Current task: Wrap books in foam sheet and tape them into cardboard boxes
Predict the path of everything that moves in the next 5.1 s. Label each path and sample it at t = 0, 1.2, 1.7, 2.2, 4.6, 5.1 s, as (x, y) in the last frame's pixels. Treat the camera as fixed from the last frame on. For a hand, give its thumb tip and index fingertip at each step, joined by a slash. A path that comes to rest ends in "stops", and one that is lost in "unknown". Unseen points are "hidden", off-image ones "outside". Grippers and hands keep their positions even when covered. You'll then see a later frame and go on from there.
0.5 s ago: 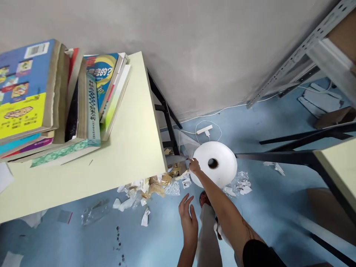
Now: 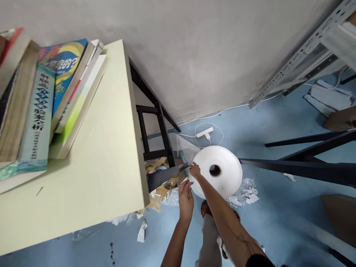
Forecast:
white foam sheet: (186, 152) (206, 168) (287, 210) hidden hidden hidden
left hand: (188, 188)/(193, 184) (217, 188)/(222, 182) (238, 148)/(235, 152) unknown
right hand: (188, 169)/(189, 166) (201, 158)/(206, 147) (288, 179)/(265, 179) unknown

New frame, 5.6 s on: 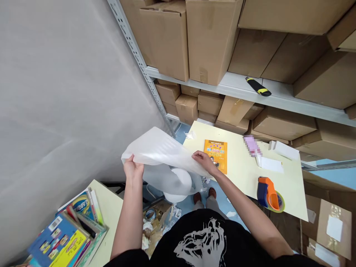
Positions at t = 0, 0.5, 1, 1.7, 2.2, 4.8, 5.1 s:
white foam sheet: (164, 152) (167, 157) (190, 172) (202, 172) (196, 175) hidden hidden
right hand: (192, 157)/(192, 159) (211, 145)/(208, 147) (214, 155)/(207, 157) (226, 147)/(222, 139) (215, 158)/(211, 157) (134, 263)/(134, 259) unknown

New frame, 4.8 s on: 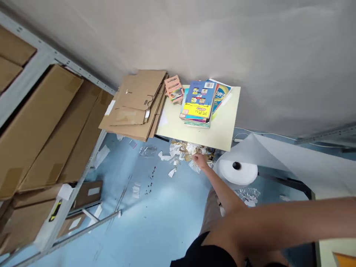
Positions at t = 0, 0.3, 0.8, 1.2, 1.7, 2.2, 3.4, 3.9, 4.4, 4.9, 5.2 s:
orange book: (346, 260) (346, 260) (346, 260) (346, 260) (346, 260) (346, 260) (346, 260) outside outside outside outside
white foam sheet: hidden hidden hidden outside outside outside (338, 219) (330, 215) (348, 225) outside (352, 249)

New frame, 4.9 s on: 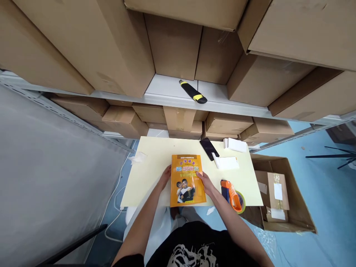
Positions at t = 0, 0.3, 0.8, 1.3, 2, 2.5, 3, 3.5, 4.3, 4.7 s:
orange book: (187, 179) (188, 184) (187, 183) (187, 183) (188, 183) (187, 184) (188, 183) (188, 183) (174, 181) (178, 178)
white foam sheet: (156, 197) (159, 199) (157, 201) (158, 215) (167, 212) (153, 194) stops
left hand: (175, 169)/(176, 166) (171, 168)/(172, 165) (164, 194)/(162, 186) (158, 194)/(160, 194) (175, 198)/(178, 195) (143, 190)/(141, 189) (134, 180)/(131, 183) (156, 193)/(160, 185) (165, 192)/(159, 183) (172, 189)/(166, 180)
right hand: (196, 171)/(193, 172) (192, 175)/(193, 175) (203, 150)/(203, 146) (191, 184)/(196, 171) (192, 184)/(198, 175) (193, 184)/(198, 175) (193, 184)/(198, 176) (197, 174)/(196, 176) (194, 172)/(197, 169) (195, 169)/(197, 171)

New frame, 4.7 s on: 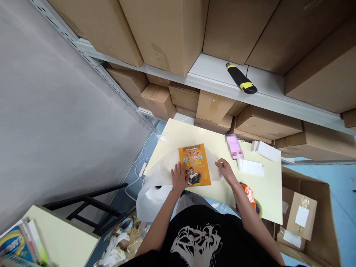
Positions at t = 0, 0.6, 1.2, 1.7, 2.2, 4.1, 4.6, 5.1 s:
orange book: (195, 165) (198, 164) (198, 165) (198, 165) (198, 164) (212, 156) (192, 157) (191, 160)
white foam sheet: (170, 171) (173, 170) (173, 170) (172, 171) (171, 169) (175, 165) (165, 164) (166, 167)
left hand: (187, 173)/(183, 163) (187, 171)/(184, 165) (186, 164)/(186, 166) (187, 166)/(184, 164) (192, 172)/(198, 163) (164, 152)/(162, 153) (183, 155)/(184, 155) (184, 158)/(183, 157)
right hand: (215, 162)/(216, 165) (216, 165)/(220, 166) (224, 155)/(221, 157) (198, 166)/(198, 159) (210, 166)/(212, 161) (213, 153)/(217, 151) (188, 163)/(189, 157) (200, 163)/(207, 156)

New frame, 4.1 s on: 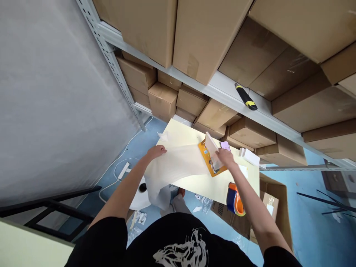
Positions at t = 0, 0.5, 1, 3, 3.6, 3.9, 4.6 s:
orange book: (213, 156) (194, 157) (191, 160) (194, 159) stops
white foam sheet: (178, 163) (168, 162) (166, 165) (172, 164) (170, 167) (170, 168) (168, 168)
black and yellow utility knife: (245, 97) (245, 97) (245, 97) (243, 96) (187, 158) (181, 157) (193, 197)
left hand: (168, 150)/(164, 151) (187, 154)/(187, 155) (185, 158)/(183, 156) (169, 153)/(166, 152) (171, 152)/(168, 150) (172, 153)/(169, 151) (170, 145)/(169, 146)
right hand: (216, 154)/(218, 152) (192, 161)/(191, 156) (200, 162)/(207, 157) (244, 106)/(246, 105) (190, 162)/(190, 159) (184, 163)/(184, 155) (199, 205)/(196, 195)

